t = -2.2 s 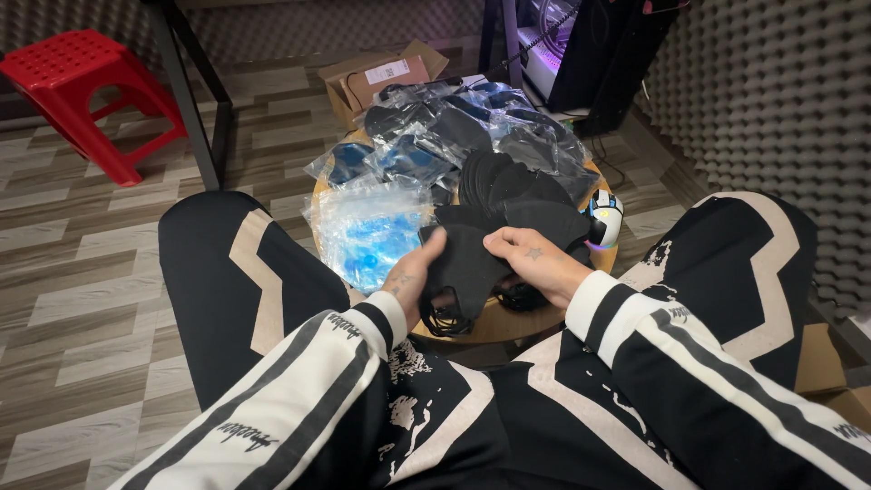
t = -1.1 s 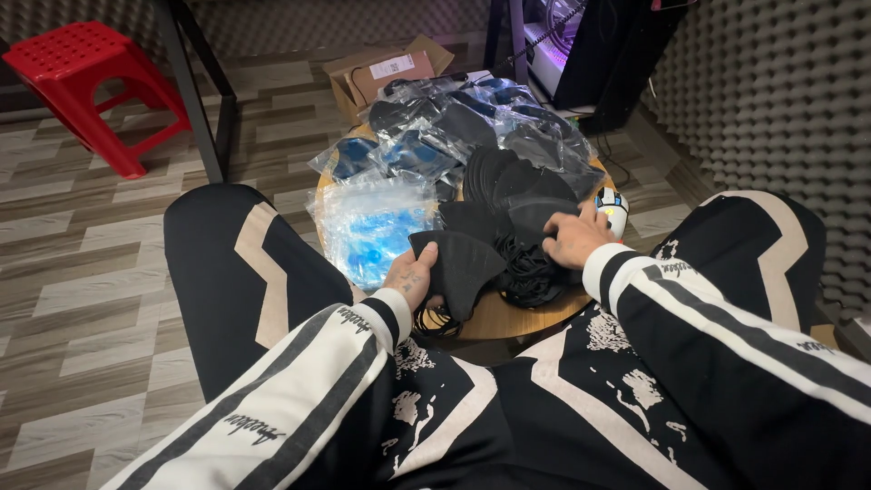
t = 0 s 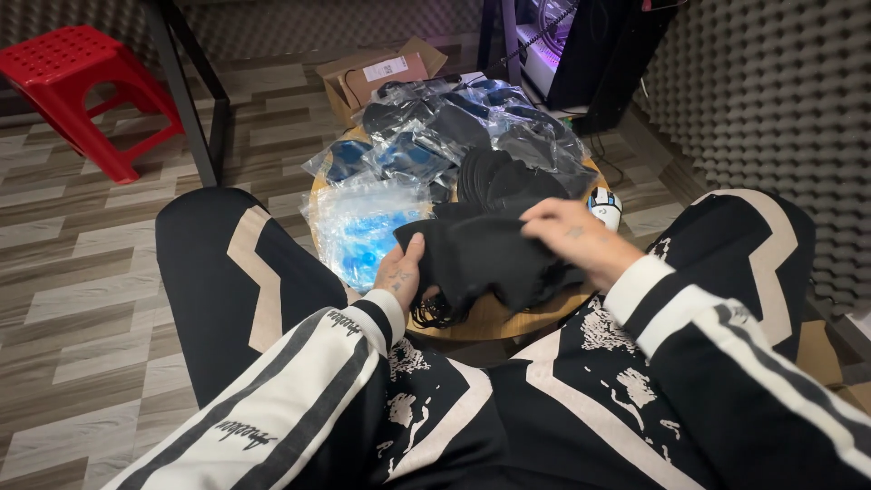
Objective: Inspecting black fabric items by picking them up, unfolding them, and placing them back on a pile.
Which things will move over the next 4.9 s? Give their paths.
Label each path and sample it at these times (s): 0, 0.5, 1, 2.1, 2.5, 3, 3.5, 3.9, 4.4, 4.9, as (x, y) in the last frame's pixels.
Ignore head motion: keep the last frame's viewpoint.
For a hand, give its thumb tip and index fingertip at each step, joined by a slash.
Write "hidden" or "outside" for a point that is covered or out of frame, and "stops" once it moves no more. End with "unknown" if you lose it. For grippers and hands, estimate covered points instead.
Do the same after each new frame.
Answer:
stack of black face masks: (435, 265) (449, 282) (457, 276) (461, 267) (453, 268) (454, 267) (452, 267) (453, 267) (446, 264) (451, 277)
black face mask: (501, 256) (465, 260) (467, 263) hidden hidden hidden hidden hidden hidden hidden
black face mask: hidden hidden hidden (535, 220) (535, 220) (535, 220) (534, 223) (537, 228) (533, 226) (468, 260)
left hand: (423, 232)/(415, 240) (446, 230)/(442, 239) (438, 228)/(433, 247) (448, 233)/(445, 244) (437, 239)/(430, 250) (437, 240)/(428, 248) (437, 241)/(430, 249) (436, 240)/(425, 249) (425, 236)/(415, 246) (444, 232)/(445, 243)
right hand: (524, 227)/(522, 218) (499, 244)/(501, 243) (492, 246)/(497, 242) (487, 233)/(484, 245) (533, 237)/(538, 230) (542, 241)/(547, 228) (557, 242)/(574, 210) (570, 215)/(571, 209) (555, 201)/(553, 202) (506, 240)/(507, 237)

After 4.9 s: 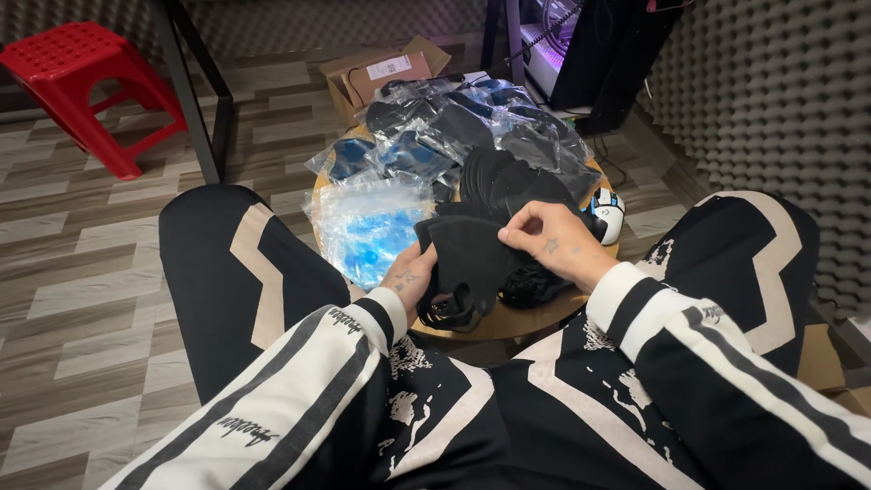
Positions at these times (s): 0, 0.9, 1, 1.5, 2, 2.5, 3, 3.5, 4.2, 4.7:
black face mask: hidden hidden hidden hidden (540, 216) (540, 216) (540, 216) (541, 222) (540, 226) (459, 259)
left hand: (446, 227)/(447, 239) (435, 213)/(446, 220) (425, 209)/(443, 205) (418, 204)/(445, 207) (445, 234)/(440, 244) (436, 235)/(426, 241) (436, 237)/(427, 244) (438, 239)/(430, 246) (428, 230)/(413, 239) (446, 237)/(438, 238)
right hand: (507, 236)/(508, 233) (493, 237)/(490, 250) (495, 235)/(489, 250) (491, 229)/(485, 255) (493, 231)/(495, 240) (542, 236)/(547, 227) (544, 244)/(549, 233) (568, 217)/(571, 204) (580, 204)/(576, 200) (497, 242)/(495, 238)

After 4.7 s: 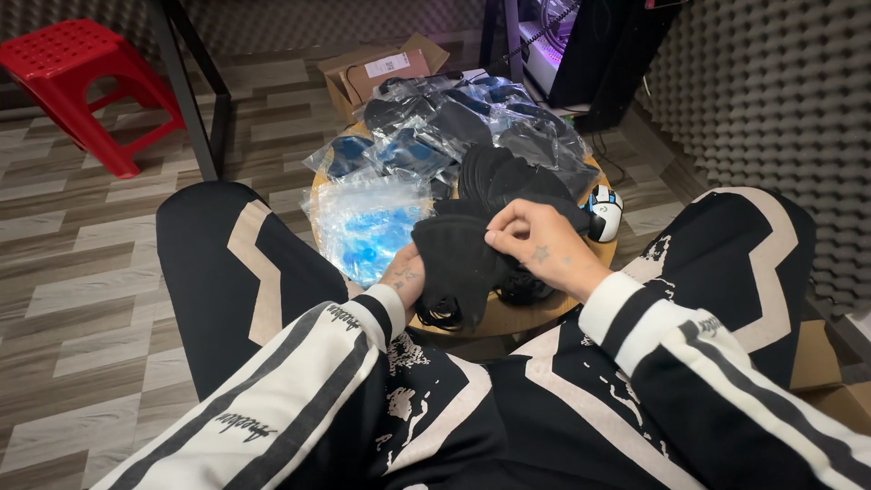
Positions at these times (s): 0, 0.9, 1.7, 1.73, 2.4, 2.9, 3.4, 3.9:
stack of black face masks: (446, 272) (466, 260) (462, 256) (462, 256) (469, 257) (455, 257) stops
left hand: (445, 234)/(438, 236) (439, 216)/(441, 237) (414, 198)/(451, 202) (413, 198)/(450, 203) (436, 208)/(454, 223) (437, 234)/(431, 245) stops
right hand: (496, 239)/(495, 235) (495, 230)/(496, 238) (496, 232)/(487, 254) (495, 233)/(486, 253) (497, 227)/(490, 246) (520, 227)/(523, 231) (549, 237)/(548, 233) (561, 209)/(560, 207)

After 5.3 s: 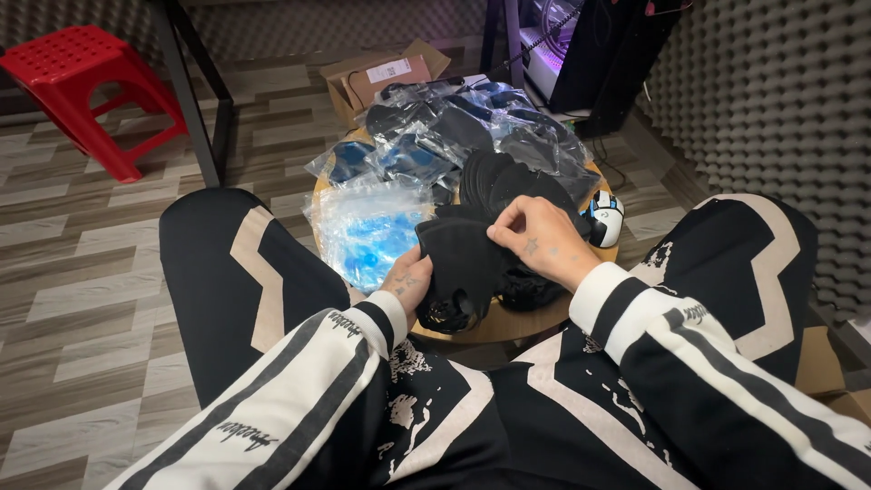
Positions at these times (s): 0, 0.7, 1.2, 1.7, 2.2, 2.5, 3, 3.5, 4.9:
stack of black face masks: (450, 275) (460, 273) (461, 257) (466, 262) (456, 266) (457, 266) (458, 266) (453, 263) (453, 281)
black face mask: hidden hidden hidden hidden (535, 216) (535, 216) (539, 222) (541, 216) (467, 255)
left hand: (452, 241)/(446, 241) (442, 222)/(438, 245) (416, 207)/(438, 201) (434, 214)/(444, 226) (444, 240)/(426, 250) (437, 241)/(423, 250) (439, 241)/(423, 249) (437, 238)/(420, 246) (439, 224)/(438, 244)
right hand: (499, 234)/(501, 231) (496, 237)/(500, 232) (488, 229)/(485, 250) (486, 227)/(487, 246) (539, 236)/(543, 235) (547, 245)/(549, 238) (569, 218)/(573, 206) (576, 198)/(578, 193) (501, 239)/(505, 232)

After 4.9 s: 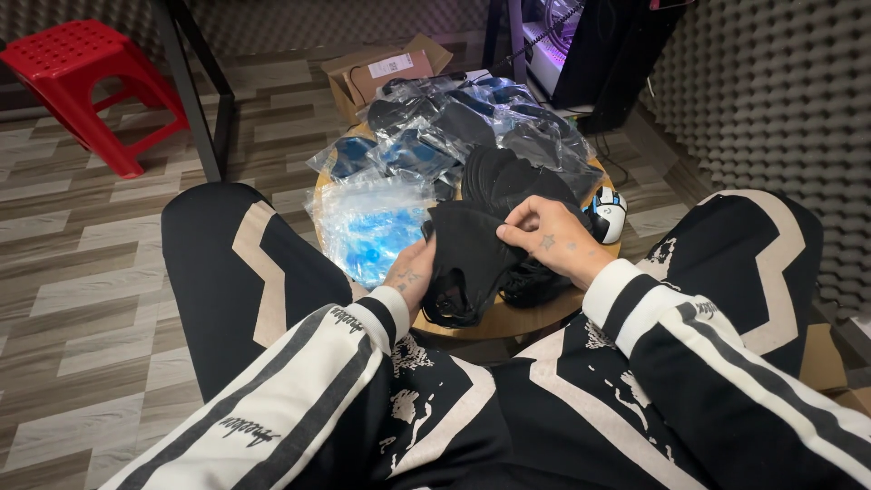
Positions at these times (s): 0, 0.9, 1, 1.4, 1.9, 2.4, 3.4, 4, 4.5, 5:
stack of black face masks: (456, 275) (465, 249) (465, 250) (463, 249) (468, 256) (455, 257) (456, 258) (442, 257) (455, 271) (465, 268)
black face mask: hidden hidden hidden hidden (539, 211) (539, 211) (546, 215) (510, 251) (469, 254) (470, 255)
left hand: (443, 218)/(441, 238) (424, 200)/(447, 196) (424, 201)/(447, 194) (422, 199)/(445, 195) (453, 225)/(454, 235) (439, 237)/(430, 243) (444, 237)/(427, 243) (439, 235)/(426, 240) (455, 234)/(444, 238) (436, 203)/(446, 231)
right hand: (504, 233)/(509, 227) (497, 227)/(489, 243) (495, 228)/(487, 244) (496, 234)/(485, 236) (497, 232)/(491, 228) (542, 230)/(545, 229) (578, 211)/(577, 193) (540, 222)/(529, 224) (508, 232)/(511, 232) (504, 234)/(509, 234)

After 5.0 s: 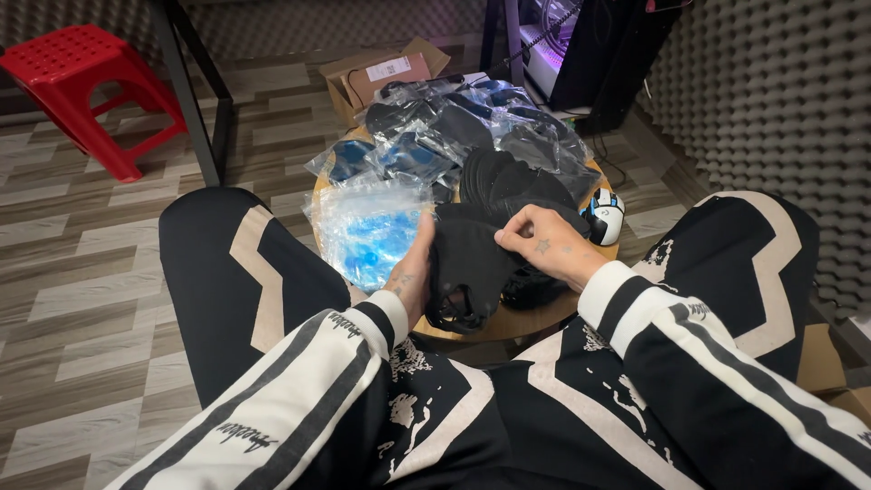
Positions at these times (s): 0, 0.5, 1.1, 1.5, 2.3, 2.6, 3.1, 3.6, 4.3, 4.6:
stack of black face masks: (463, 272) (467, 258) (477, 265) (493, 253) (515, 233) (511, 234) (513, 236) (514, 237) (514, 231) (526, 193)
clear plastic bag with blue print: (369, 230) (369, 230) (369, 230) (369, 230) (369, 230) (369, 230) (385, 227) (388, 225) (424, 220) (446, 248)
left hand: (433, 207)/(443, 235) (424, 201)/(445, 211) (446, 215)/(450, 213) (455, 241)/(447, 234) (389, 238)/(368, 234) (386, 238)/(362, 237) (357, 236)/(333, 228) (362, 225)/(350, 216) (410, 193)/(396, 192) (437, 225)/(424, 217)
right hand: (501, 238)/(506, 238) (496, 230)/(492, 246) (500, 237)/(498, 247) (491, 225)/(494, 233) (528, 227)/(530, 228) (525, 232)/(527, 231) (522, 234)/(524, 233) (525, 237)/(531, 233) (526, 227)/(528, 223) (542, 195)/(547, 189)

